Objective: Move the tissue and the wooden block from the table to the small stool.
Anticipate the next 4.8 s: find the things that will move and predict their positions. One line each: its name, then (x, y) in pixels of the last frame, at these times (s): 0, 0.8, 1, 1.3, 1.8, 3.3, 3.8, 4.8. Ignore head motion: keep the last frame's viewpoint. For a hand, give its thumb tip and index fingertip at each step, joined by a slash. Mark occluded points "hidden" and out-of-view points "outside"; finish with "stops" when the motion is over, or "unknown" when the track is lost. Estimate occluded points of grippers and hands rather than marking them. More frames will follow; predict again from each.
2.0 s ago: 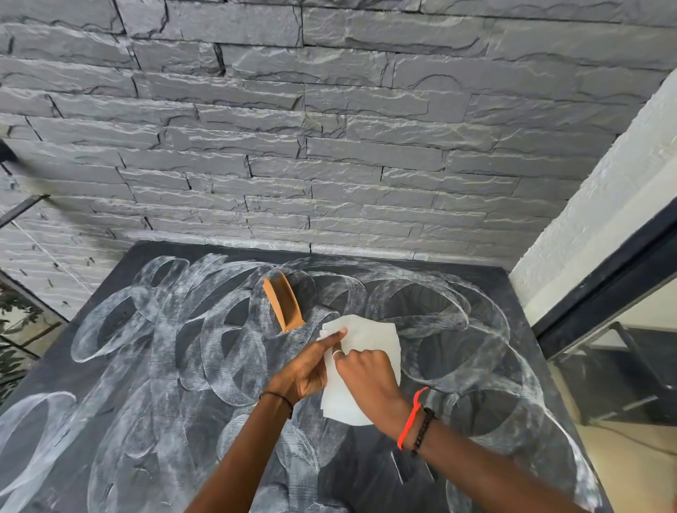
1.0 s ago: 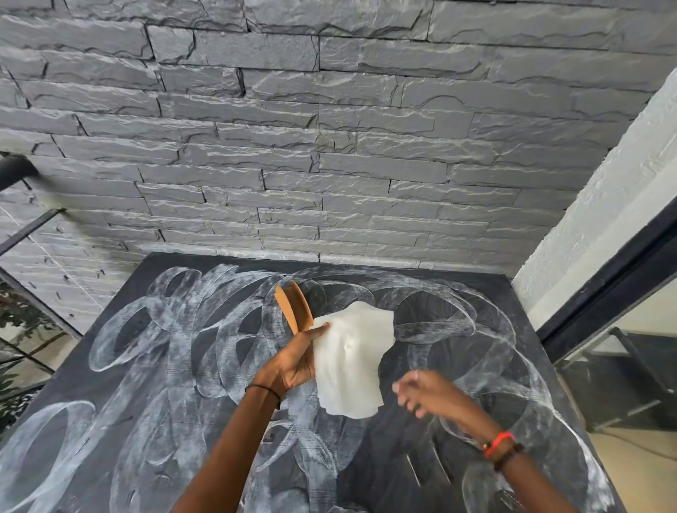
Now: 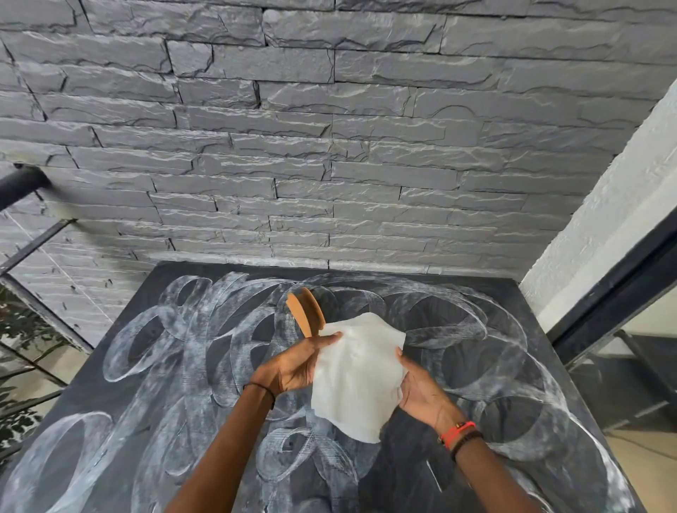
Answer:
white tissue stack: (358, 374) (354, 348) (359, 343) (363, 347) (363, 365) (314, 300) (313, 306) (292, 338)
wooden block (napkin holder): (306, 313) (306, 313) (306, 313) (306, 313) (306, 313) (297, 312) (298, 315) (279, 338)
left hand: (344, 341)/(356, 347) (328, 318)/(336, 332) (341, 323)/(334, 335) (364, 322)/(360, 333) (353, 332)/(357, 328) (298, 316)/(295, 317) (291, 324)/(294, 319) (291, 364)/(298, 344)
right hand: (390, 356)/(367, 354) (411, 357)/(401, 358) (414, 338)/(402, 333) (376, 348)/(376, 330) (381, 351)/(376, 331) (315, 296)/(320, 291) (306, 275)/(313, 289) (298, 337)/(290, 333)

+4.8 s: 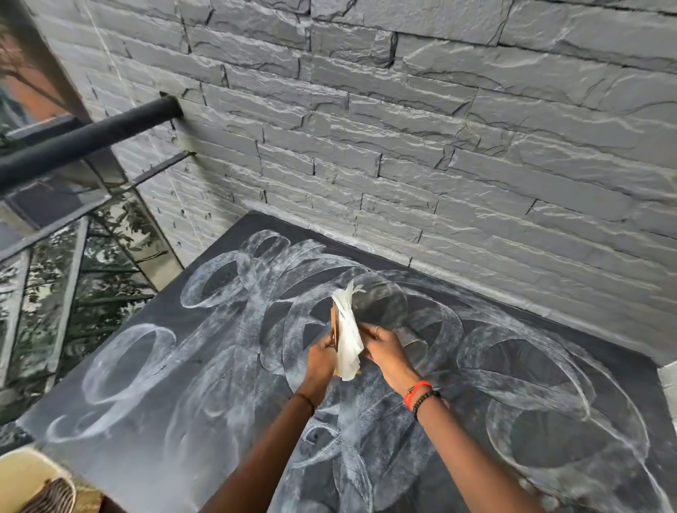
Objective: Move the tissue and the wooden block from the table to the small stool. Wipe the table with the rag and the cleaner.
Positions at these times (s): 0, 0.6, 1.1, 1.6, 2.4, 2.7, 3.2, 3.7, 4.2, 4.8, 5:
white tissue stack: (347, 334) (221, 399) outside outside outside outside outside outside stops
wooden block (napkin holder): (334, 330) (196, 397) outside outside outside outside outside outside stops
left hand: (339, 360)/(352, 342) (209, 433)/(227, 415) outside outside outside outside outside outside outside outside outside
right hand: (354, 335)/(347, 328) (227, 404)/(216, 396) outside outside outside outside outside outside outside/(9, 510) outside/(51, 505) outside/(59, 510)

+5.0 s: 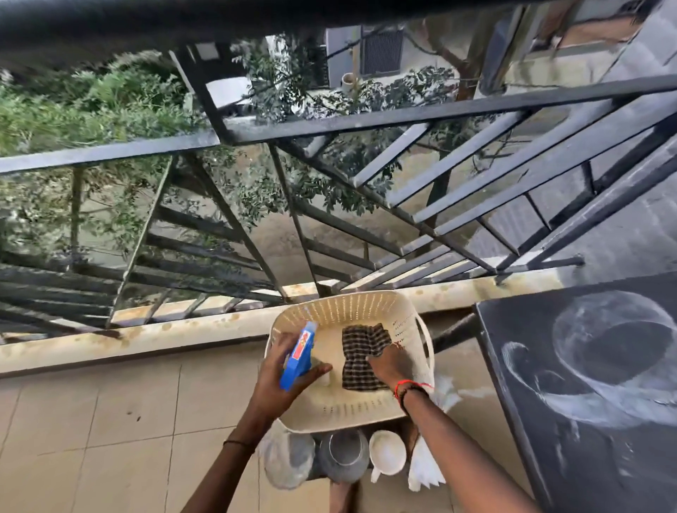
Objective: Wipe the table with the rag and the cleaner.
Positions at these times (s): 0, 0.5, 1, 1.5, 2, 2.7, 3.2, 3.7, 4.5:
spray bottle with blue nozzle: (304, 368) (308, 353) (317, 335) (391, 386) (634, 455) outside outside outside outside
checkered rag: (366, 356) (363, 358) (360, 354) (538, 408) outside outside outside outside outside
left hand: (331, 365)/(317, 326) (321, 339)/(318, 311) (332, 303)/(325, 294) (460, 325)/(467, 312) outside outside outside outside outside
right hand: (367, 356)/(383, 358) (353, 358)/(372, 354) (359, 343)/(364, 341) (556, 397)/(559, 383) outside outside outside outside outside

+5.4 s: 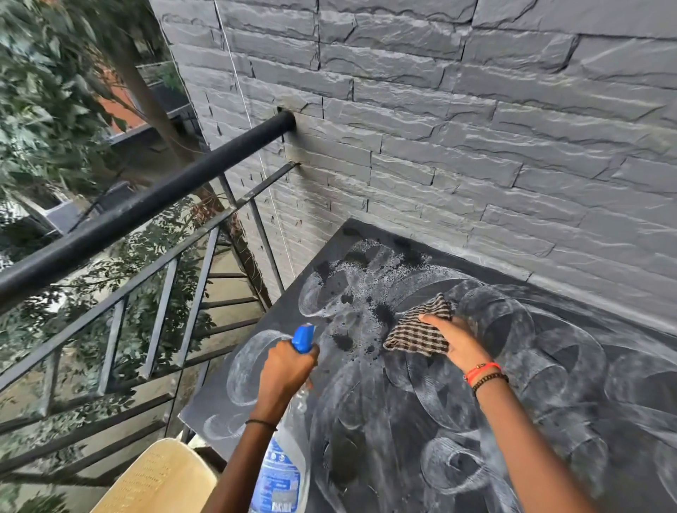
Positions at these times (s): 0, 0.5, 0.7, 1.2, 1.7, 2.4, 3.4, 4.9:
spray bottle with blue nozzle: (281, 450) (274, 399) (278, 386) (270, 348) (270, 327) (280, 308) (280, 296) (305, 272)
checkered rag: (420, 328) (372, 337) (373, 329) (362, 342) (321, 326) (327, 307) (366, 283) (413, 269)
left hand: (316, 349)/(311, 364) (294, 313)/(298, 325) (295, 305)/(299, 315) (281, 277)/(285, 288) (284, 263)/(286, 275) (293, 251)/(296, 256) (289, 242)/(293, 242) (318, 220)/(321, 225)
right hand: (418, 320)/(420, 320) (374, 334)/(385, 319) (358, 342)/(371, 331) (360, 357)/(360, 333) (312, 346)/(317, 323) (322, 322)/(325, 304) (363, 294)/(362, 276) (411, 278)/(413, 265)

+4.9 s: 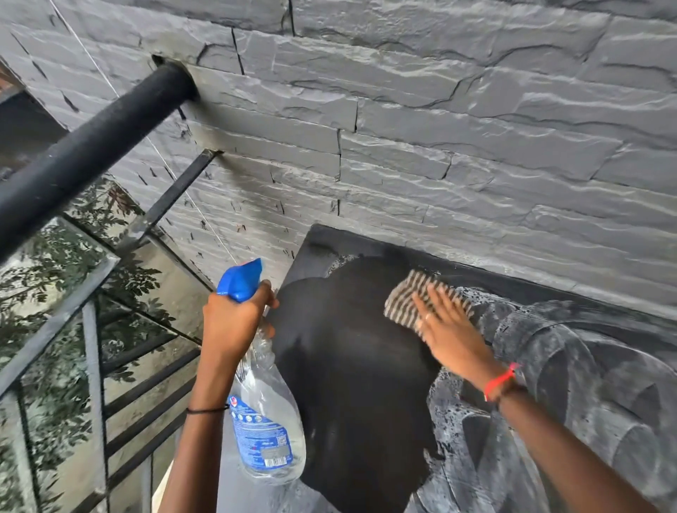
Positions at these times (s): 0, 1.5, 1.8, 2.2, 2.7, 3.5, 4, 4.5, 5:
spray bottle with blue nozzle: (263, 402) (247, 386) (235, 407) (207, 449) outside outside outside outside outside
checkered rag: (423, 303) (384, 259) (411, 273) (284, 311) (340, 319) (333, 390) (393, 469) (394, 454) (392, 450)
left hand: (270, 284)/(278, 293) (249, 283)/(254, 283) (237, 300)/(238, 299) (207, 329)/(214, 333) (177, 385)/(182, 379) outside outside outside outside
right hand: (425, 322)/(421, 293) (376, 274)/(380, 248) (399, 289)/(404, 260) (287, 331)/(269, 300) (344, 338)/(325, 307) (336, 416)/(315, 379) outside/(377, 465) (403, 484)/(374, 439) (398, 477)/(373, 433)

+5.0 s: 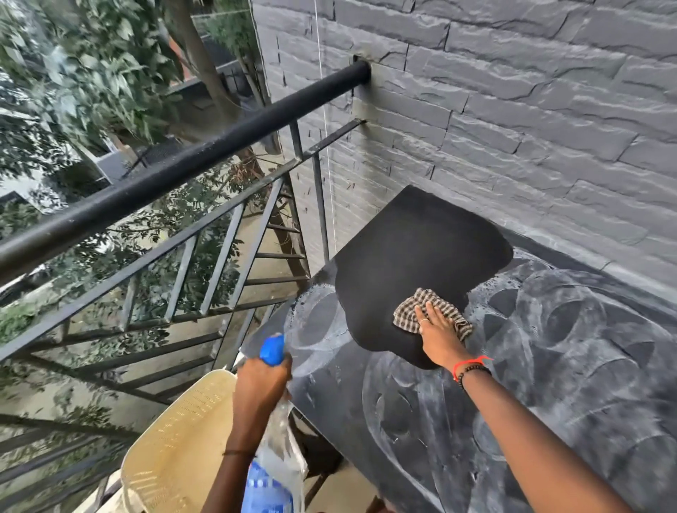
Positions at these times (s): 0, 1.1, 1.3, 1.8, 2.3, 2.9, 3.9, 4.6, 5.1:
spray bottle with blue nozzle: (273, 455) outside outside outside outside (209, 455) (217, 424) (213, 432) (211, 448)
checkered rag: (431, 314) (349, 381) (372, 428) (323, 399) (341, 343) (353, 309) (318, 274) (306, 293) (359, 372)
left hand: (288, 351)/(285, 372) (293, 451)/(283, 471) (281, 439)/(276, 473) (259, 437)/(252, 470) (247, 404)/(242, 432) (229, 359)/(230, 380) (230, 336)/(233, 356) (224, 340)/(230, 362) (229, 348)/(234, 368)
right hand: (430, 330)/(420, 303) (364, 408)/(337, 368) (390, 490)/(355, 433) (336, 425)/(309, 381) (351, 365)/(329, 329) (365, 330)/(341, 302) (324, 291)/(306, 268) (313, 306)/(293, 285) (379, 402)/(347, 373)

